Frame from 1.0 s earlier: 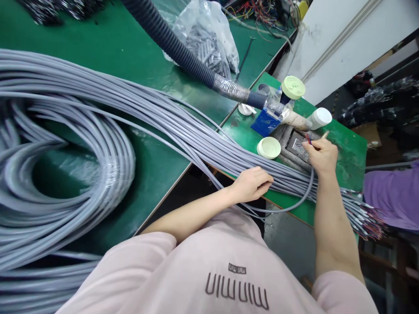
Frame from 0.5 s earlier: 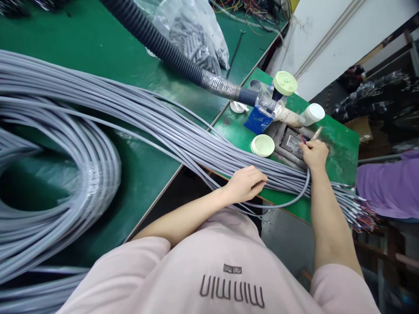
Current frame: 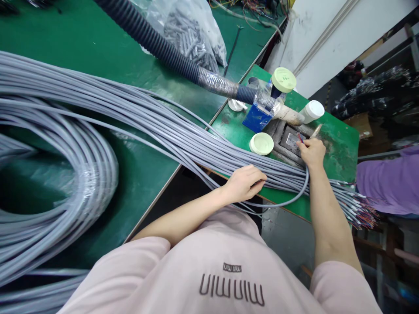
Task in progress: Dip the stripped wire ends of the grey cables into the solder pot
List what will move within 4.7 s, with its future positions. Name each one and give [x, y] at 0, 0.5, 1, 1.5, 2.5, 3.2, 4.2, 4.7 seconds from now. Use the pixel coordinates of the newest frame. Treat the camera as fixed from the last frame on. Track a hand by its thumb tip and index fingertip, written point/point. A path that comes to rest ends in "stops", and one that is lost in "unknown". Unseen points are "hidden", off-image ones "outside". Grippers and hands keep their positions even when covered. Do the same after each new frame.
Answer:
grey cable with stripped wire ends: [288, 203] [289, 209] [276, 220] [268, 227] [274, 227] [282, 244] [296, 182] [312, 181]
left hand: [264, 183]/[266, 182] [264, 182]/[267, 182] [285, 186]/[283, 175] [281, 182]/[281, 183] [282, 199]/[282, 199] [279, 183]/[285, 187] [281, 220]/[294, 202] [279, 208]/[288, 188]
right hand: [298, 142]/[299, 145] [304, 147]/[304, 155] [284, 179]/[280, 180] [276, 205]/[267, 206] [277, 185]/[280, 178] [278, 197]/[276, 191] [266, 126]/[266, 128] [314, 117]/[312, 121]

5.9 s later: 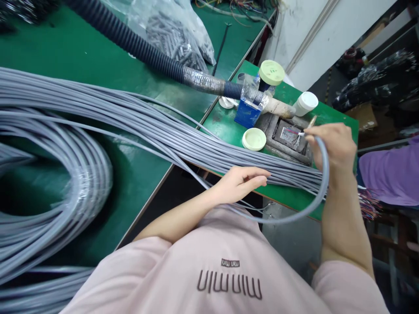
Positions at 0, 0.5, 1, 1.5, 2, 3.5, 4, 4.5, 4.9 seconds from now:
grey cable with stripped wire ends: [301, 215] [277, 230] [272, 248] [275, 261] [269, 258] hidden [253, 207] [274, 214] hidden
grey cable with stripped wire ends: hidden hidden hidden hidden hidden hidden hidden [313, 201] [260, 240]
left hand: [267, 179]/[272, 176] [286, 192]/[284, 199] [285, 202]/[285, 207] [289, 213]/[285, 221] [286, 204]/[288, 202] unknown
right hand: [305, 138]/[303, 132] [284, 217]/[279, 213] [274, 222]/[270, 227] [276, 231]/[271, 236] [275, 225]/[267, 229] unknown

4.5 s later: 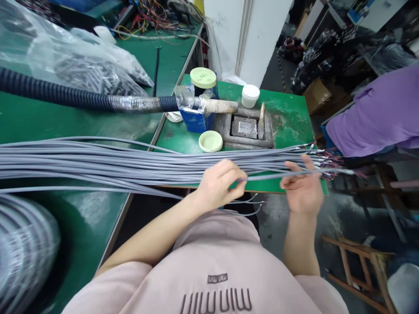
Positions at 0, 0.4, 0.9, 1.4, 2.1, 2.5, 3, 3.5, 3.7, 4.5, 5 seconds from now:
grey cable with stripped wire ends: [268, 176] [236, 232] [230, 221] [234, 229] [234, 234] [234, 234] [234, 233] [234, 234] [233, 236] [234, 232] [242, 192]
left hand: [243, 181]/[245, 180] [241, 186]/[245, 183] [231, 165]/[235, 168] [235, 173]/[237, 176] [235, 173]/[237, 169] [236, 173]/[233, 171] [235, 172]/[233, 169] [234, 168]/[233, 167] [234, 170]/[231, 171] [231, 170]/[230, 173] [207, 162]/[208, 164]
right hand: [310, 173]/[298, 161] [241, 206]/[240, 214] [238, 197]/[238, 202] [239, 187]/[235, 194] [238, 188]/[234, 198] [236, 187]/[232, 197] [234, 186]/[231, 196] [232, 186]/[229, 195] [232, 187]/[230, 197] [237, 172]/[239, 185] [226, 140]/[234, 153]

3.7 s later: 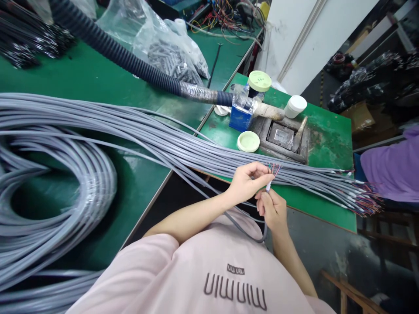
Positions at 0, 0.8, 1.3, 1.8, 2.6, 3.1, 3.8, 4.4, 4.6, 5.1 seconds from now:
grey cable with stripped wire ends: [259, 242] [262, 238] [275, 202] [273, 196] [285, 196] [286, 197] [286, 197] [286, 196] [283, 195] [262, 217]
left hand: [276, 178]/[270, 178] [273, 178]/[267, 180] [247, 162]/[246, 164] [247, 166]/[248, 167] [247, 166]/[248, 167] [247, 167]/[247, 168] [247, 167]/[247, 169] [247, 167]/[248, 168] [249, 166]/[248, 168] [266, 176]/[265, 170]
right hand: [263, 193]/[257, 202] [273, 180]/[271, 194] [270, 147]/[274, 161] [254, 137]/[261, 144] [290, 133]/[292, 141] [289, 135]/[291, 141] [288, 136]/[290, 141] [290, 135]/[291, 142] [290, 140]/[290, 153] [268, 169]/[268, 184]

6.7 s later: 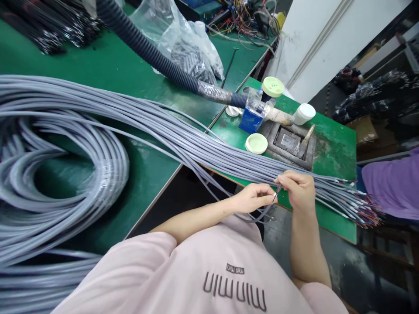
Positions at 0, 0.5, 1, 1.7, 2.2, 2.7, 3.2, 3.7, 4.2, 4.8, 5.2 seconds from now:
grey cable with stripped wire ends: [263, 214] [263, 216] [261, 214] [292, 205] [283, 197] [297, 195] [299, 187] [296, 185] [302, 210] [265, 209] [266, 213]
left hand: [280, 205]/[275, 208] [273, 192]/[270, 198] [265, 178]/[268, 184] [190, 304]/[237, 251] unknown
right hand: [282, 175]/[281, 181] [274, 179]/[274, 186] [278, 190]/[272, 183] [286, 141]/[282, 137] [267, 133]/[267, 133] [284, 131]/[284, 131] [312, 133]/[311, 134] [305, 133]/[305, 133] [310, 146]/[308, 141] [278, 205]/[276, 197] [275, 205]/[275, 198]

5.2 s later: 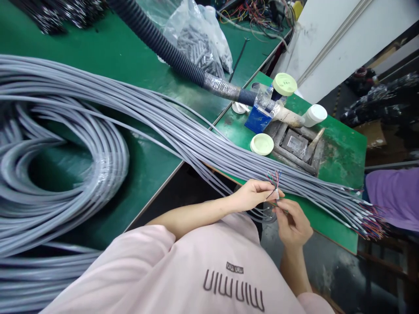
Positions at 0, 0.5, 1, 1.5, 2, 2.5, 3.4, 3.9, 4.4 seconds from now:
grey cable with stripped wire ends: [268, 221] [266, 224] [267, 222] [269, 228] [266, 218] [260, 212] [268, 220] [268, 220] hidden
grey cable with stripped wire ends: hidden hidden hidden hidden hidden hidden hidden [308, 211] [323, 232]
bundle of grey cables: [190, 135] [190, 135] [190, 135] [190, 135] [190, 135] [190, 135] [197, 140] [201, 143] [213, 147]
left hand: [281, 196]/[282, 198] [280, 192]/[280, 197] [278, 191]/[278, 197] [284, 199]/[280, 211] [287, 199]/[290, 193] [297, 191]/[300, 180] [304, 191]/[312, 182] [309, 208]/[313, 198] [314, 230]/[317, 228]
right hand: [277, 211]/[278, 205] [276, 211]/[276, 205] [275, 211]/[274, 206] [279, 226]/[273, 220] [281, 237]/[279, 229] [270, 223]/[267, 216] [309, 206]/[314, 201] [309, 213]/[311, 212] [356, 256]/[340, 237]

